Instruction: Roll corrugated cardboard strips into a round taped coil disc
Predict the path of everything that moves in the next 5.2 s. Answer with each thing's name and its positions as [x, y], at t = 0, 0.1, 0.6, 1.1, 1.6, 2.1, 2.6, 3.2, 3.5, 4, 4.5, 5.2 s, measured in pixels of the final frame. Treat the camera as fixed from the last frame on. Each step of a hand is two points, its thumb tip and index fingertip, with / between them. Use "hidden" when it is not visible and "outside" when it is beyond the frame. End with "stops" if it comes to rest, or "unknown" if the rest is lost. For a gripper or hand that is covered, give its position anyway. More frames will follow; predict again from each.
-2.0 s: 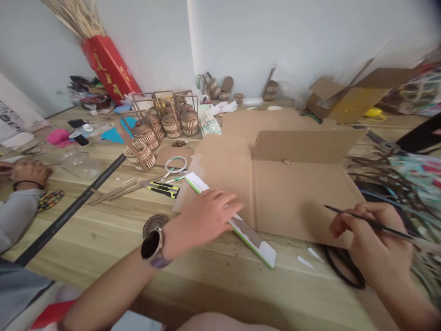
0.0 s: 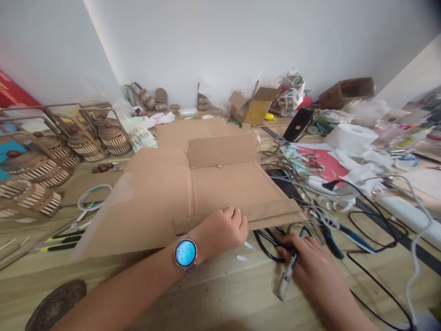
black and clear pen: [292, 263] [292, 260] [316, 262] [301, 260] [303, 241] [305, 254] [303, 252] [302, 251] [303, 253] [301, 254] [303, 251] [307, 254]
narrow cardboard strip with white and green back: [238, 218] [239, 214] [234, 229] [233, 234] [237, 232] [240, 237] stops
left hand: [244, 230]/[239, 225] [246, 228]/[238, 223] [235, 241]/[234, 236] [237, 249]/[234, 242] [221, 245]/[231, 242] [188, 250]/[194, 241] [187, 251]/[188, 246] [183, 251]/[192, 240] [183, 249]/[193, 240] [184, 248]/[194, 239] [182, 247]/[193, 240] [179, 246]/[194, 241]
right hand: [280, 247]/[281, 247] [282, 246]/[285, 248] [308, 239]/[309, 239] [296, 236]/[296, 231] [291, 235]/[291, 239] [291, 239]/[293, 244] [292, 239]/[291, 244] [290, 238]/[289, 242] [291, 239]/[290, 243] [290, 239]/[289, 243] [290, 239]/[289, 243] [294, 243]/[293, 246]

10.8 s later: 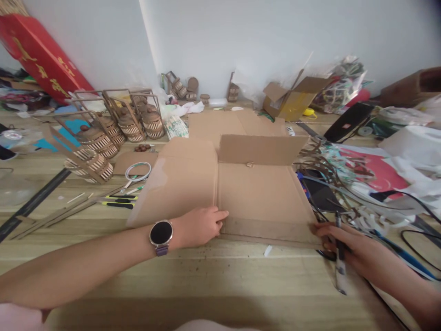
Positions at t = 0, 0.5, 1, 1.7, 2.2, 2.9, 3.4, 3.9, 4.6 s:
black and clear pen: [340, 253] [341, 251] [343, 254] [347, 258] [344, 262] [330, 277] [353, 281] [316, 249] [315, 249]

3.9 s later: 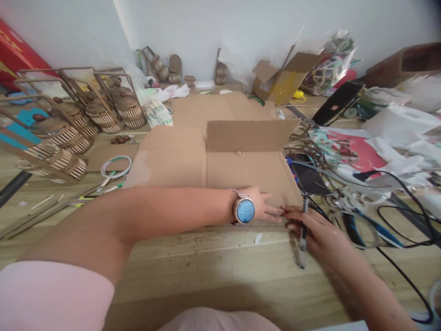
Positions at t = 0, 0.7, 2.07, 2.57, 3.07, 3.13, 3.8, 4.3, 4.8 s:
black and clear pen: [303, 232] [303, 233] [308, 250] [332, 253] [373, 261] [357, 256] [377, 271] [320, 253] [278, 247]
narrow cardboard strip with white and green back: [258, 218] [258, 217] [259, 219] [258, 219] [256, 218] [256, 218] [256, 217] [246, 218] [247, 218]
left hand: [243, 209]/[278, 223] [249, 208]/[277, 225] [250, 211]/[275, 226] [248, 210]/[276, 229] [243, 211]/[277, 227] [243, 211]/[277, 227] [240, 209]/[276, 225] [206, 215]/[239, 218] [202, 215]/[229, 217]
right hand: [290, 224]/[283, 220] [293, 224]/[285, 217] [268, 232]/[263, 234] [288, 232]/[282, 231] [319, 235]/[315, 235] [309, 234]/[305, 234] [345, 236]/[336, 224] [313, 241]/[293, 220] unknown

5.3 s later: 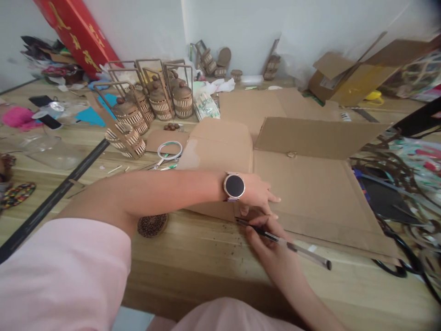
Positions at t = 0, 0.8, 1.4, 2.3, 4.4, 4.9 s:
black and clear pen: [283, 242] [366, 270] [282, 240] [371, 275] hidden [275, 242]
narrow cardboard strip with white and green back: [300, 227] [299, 227] [299, 227] [296, 225] hidden [256, 215]
left hand: [243, 211]/[270, 221] [243, 210]/[272, 221] [243, 211]/[272, 221] [243, 210]/[273, 218] [203, 230]/[210, 216] [156, 217]/[156, 198]
right hand: [250, 225]/[251, 231] [307, 240]/[309, 246] [249, 224]/[249, 230] [340, 248]/[327, 236] unknown

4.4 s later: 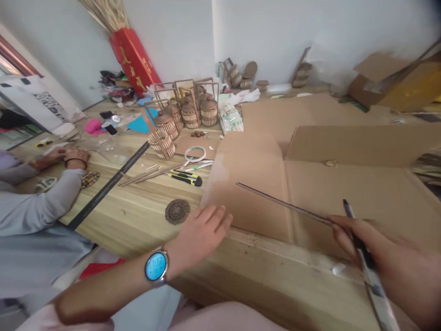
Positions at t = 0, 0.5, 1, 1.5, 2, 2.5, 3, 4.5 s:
black and clear pen: hidden [293, 251] [294, 248] [327, 262] [325, 266] stops
narrow cardboard strip with white and green back: hidden [274, 220] [253, 218] stops
left hand: [219, 226]/[227, 214] [180, 209]/[181, 193] [206, 211]/[212, 202] [205, 215]/[214, 208] [202, 212]/[212, 209] stops

